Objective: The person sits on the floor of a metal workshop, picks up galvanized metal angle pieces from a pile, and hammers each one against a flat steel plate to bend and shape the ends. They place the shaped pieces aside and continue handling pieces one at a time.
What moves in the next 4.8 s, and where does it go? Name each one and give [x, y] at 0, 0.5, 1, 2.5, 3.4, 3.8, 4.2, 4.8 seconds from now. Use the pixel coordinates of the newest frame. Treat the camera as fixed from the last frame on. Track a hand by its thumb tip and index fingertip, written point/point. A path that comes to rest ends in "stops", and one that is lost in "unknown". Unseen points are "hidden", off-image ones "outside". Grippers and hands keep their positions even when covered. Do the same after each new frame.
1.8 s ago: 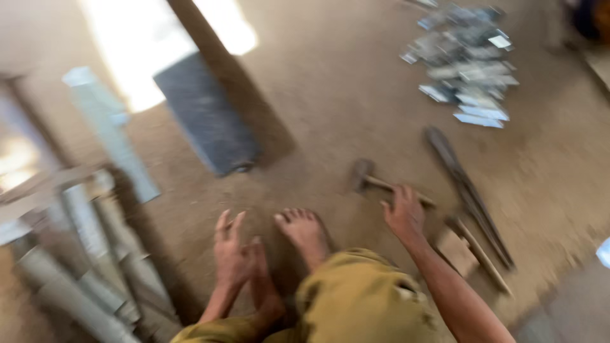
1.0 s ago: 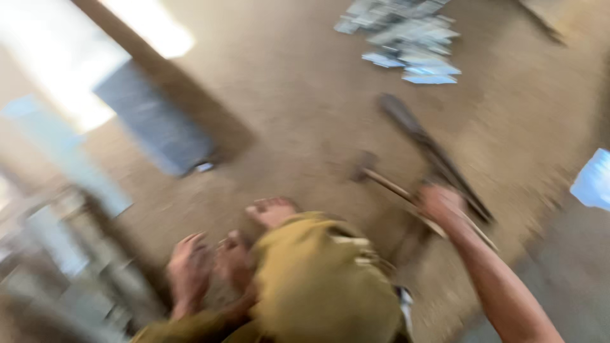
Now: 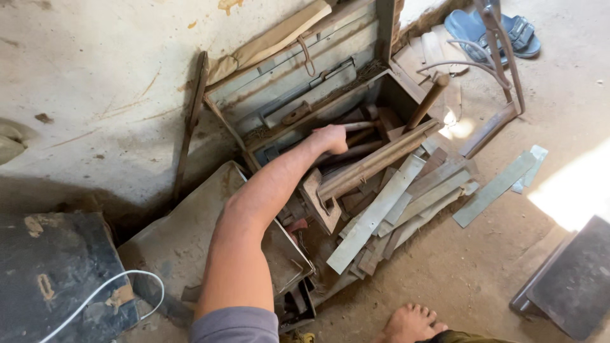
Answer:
hammer with red grip: [356, 126] [340, 146] [340, 146] [340, 146] [340, 146] [340, 146] [340, 146] hidden
left hand: [343, 147]/[339, 144] [324, 174]/[319, 165] [311, 159]/[313, 156] [308, 144]/[307, 137] outside outside [473, 326]/[478, 328] [533, 315]/[550, 323]
right hand: [458, 316]/[445, 294] [454, 327]/[442, 305] [458, 315]/[439, 297] [435, 310]/[440, 309] outside outside outside outside

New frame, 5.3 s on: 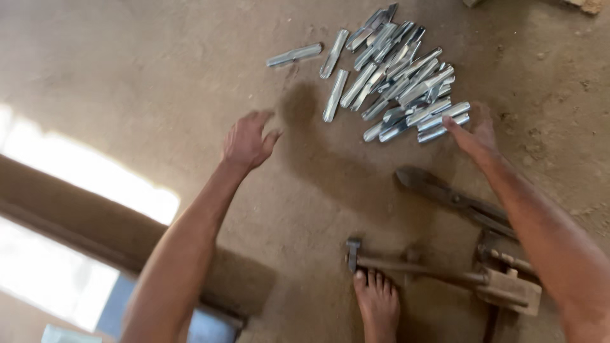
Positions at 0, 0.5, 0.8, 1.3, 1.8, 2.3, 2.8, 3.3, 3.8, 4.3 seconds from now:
pile of galvanized metal pieces: [400, 81] [386, 73] [360, 86] [318, 222] [318, 214] [305, 212] [305, 238] [311, 310] [310, 332] outside
galvanized metal angle piece: [295, 55] [295, 55] [290, 71] [285, 86] [294, 82] hidden hidden hidden hidden hidden
galvanized metal angle piece: hidden hidden hidden [353, 126] [353, 126] [353, 126] [353, 126] [353, 126] [361, 209] [339, 237]
left hand: [285, 128]/[276, 109] [373, 42]/[347, 22] [355, 63]/[349, 56] [295, 216]/[279, 223] [294, 91]/[304, 63] [290, 219]/[299, 214] [295, 235]/[269, 218] [307, 307]/[272, 292] [356, 333]/[341, 299] [319, 339]/[311, 311]
right hand: [432, 110]/[469, 90] [390, 68]/[435, 46] [352, 100]/[393, 66] [359, 137]/[360, 131] [321, 56]/[319, 39] [332, 189]/[321, 175] [302, 224]/[298, 194] [307, 294]/[283, 268] [346, 229]/[333, 192] [301, 294]/[290, 259]

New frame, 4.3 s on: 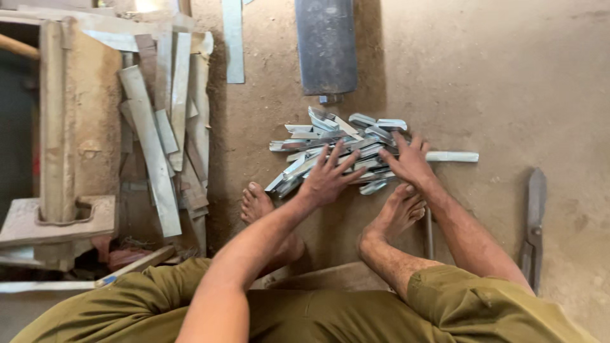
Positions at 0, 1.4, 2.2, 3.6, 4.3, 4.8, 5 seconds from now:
pile of galvanized metal pieces: [338, 152] [260, 105] stops
galvanized metal angle piece: [450, 156] [432, 155] [338, 117] hidden hidden hidden hidden
left hand: [344, 184]/[369, 165] [285, 148]/[291, 131] [232, 159]/[234, 159] [242, 147]/[219, 134] [254, 143]/[258, 111] [302, 123]/[302, 104] [299, 129]/[301, 110]
right hand: [375, 150]/[392, 127] [428, 167]/[436, 139] [328, 126]/[346, 112] [353, 184]/[364, 171] [317, 165]/[315, 109] [333, 181]/[332, 169] [330, 192]/[329, 183]

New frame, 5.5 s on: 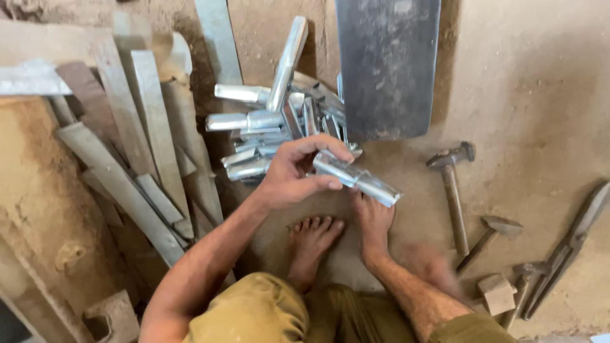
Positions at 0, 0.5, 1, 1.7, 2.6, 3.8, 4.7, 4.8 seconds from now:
long-handled cross-peen hammer: [453, 195] [453, 195] [453, 195] [455, 185] [394, 161] [475, 164] [476, 143] [475, 143]
galvanized metal angle piece: [356, 178] [351, 173] [379, 183] [363, 141] [357, 107] hidden [378, 93] [379, 91]
left hand: [337, 185]/[343, 159] [335, 157]/[350, 148] [369, 230]/[379, 164] [363, 156]/[342, 101] [359, 140]/[350, 78] unknown
right hand: [361, 195]/[370, 179] [365, 197]/[377, 176] [376, 194]/[376, 190] [450, 202]/[467, 199] [407, 202]/[418, 175] [474, 216]/[505, 187] [487, 202]/[509, 175] [483, 199]/[504, 174]

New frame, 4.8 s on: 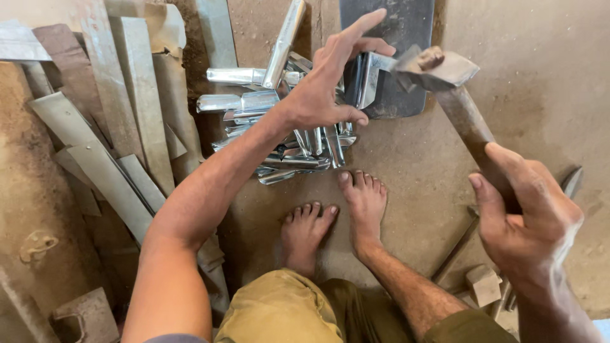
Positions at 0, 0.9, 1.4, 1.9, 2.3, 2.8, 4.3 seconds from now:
long-handled cross-peen hammer: [465, 116] [427, 127] [467, 142] [445, 148] [434, 97] [452, 101] [416, 149]
galvanized metal angle piece: [373, 71] [373, 75] [391, 66] [380, 69] [367, 84] [375, 74] [351, 126]
left hand: [364, 140]/[375, 23] [351, 132]/[370, 27] [409, 89]/[382, 7] [360, 137]/[363, 32] [355, 128]/[356, 28] [360, 129]/[363, 13] [358, 143]/[354, 104]
right hand: [473, 173]/[493, 144] [432, 158]/[444, 151] [465, 179]/[486, 180] [447, 161]/[458, 162] [442, 155]/[460, 132] [444, 149]/[458, 121] [432, 194]/[441, 177]

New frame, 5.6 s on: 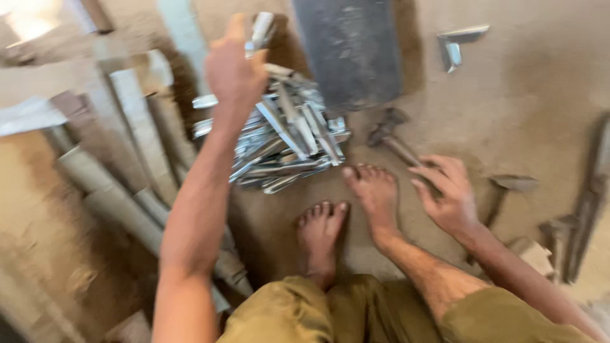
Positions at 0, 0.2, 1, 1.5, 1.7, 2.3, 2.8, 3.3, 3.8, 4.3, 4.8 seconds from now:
long-handled cross-peen hammer: [402, 150] [417, 155] [417, 155] [417, 155] [407, 159] [309, 161] [317, 144] [323, 148] [335, 142] [425, 109] [406, 108]
galvanized metal angle piece: [259, 34] [254, 97] [370, 157] [340, 143] [342, 122] [332, 96] [330, 105] [330, 95] [329, 97] [346, 36] [361, 122]
left hand: [267, 46]/[236, 11] [283, 114]/[280, 87] [382, 186]/[378, 127] [351, 162]/[317, 110] [348, 134]/[311, 80] [343, 123]/[317, 70] [338, 127]/[316, 71] [338, 124]/[318, 70] [343, 127]/[318, 62] [364, 90]/outside [373, 157]/[360, 92]
right hand: [416, 181]/[415, 166] [386, 180]/[401, 140] [369, 185]/[374, 176] [408, 180]/[421, 155] [430, 181]/[443, 169] [412, 182]/[414, 152] [419, 177]/[420, 147] [419, 179]/[416, 150] [425, 177]/[426, 149] [465, 175]/[496, 135] [507, 184]/[515, 150]

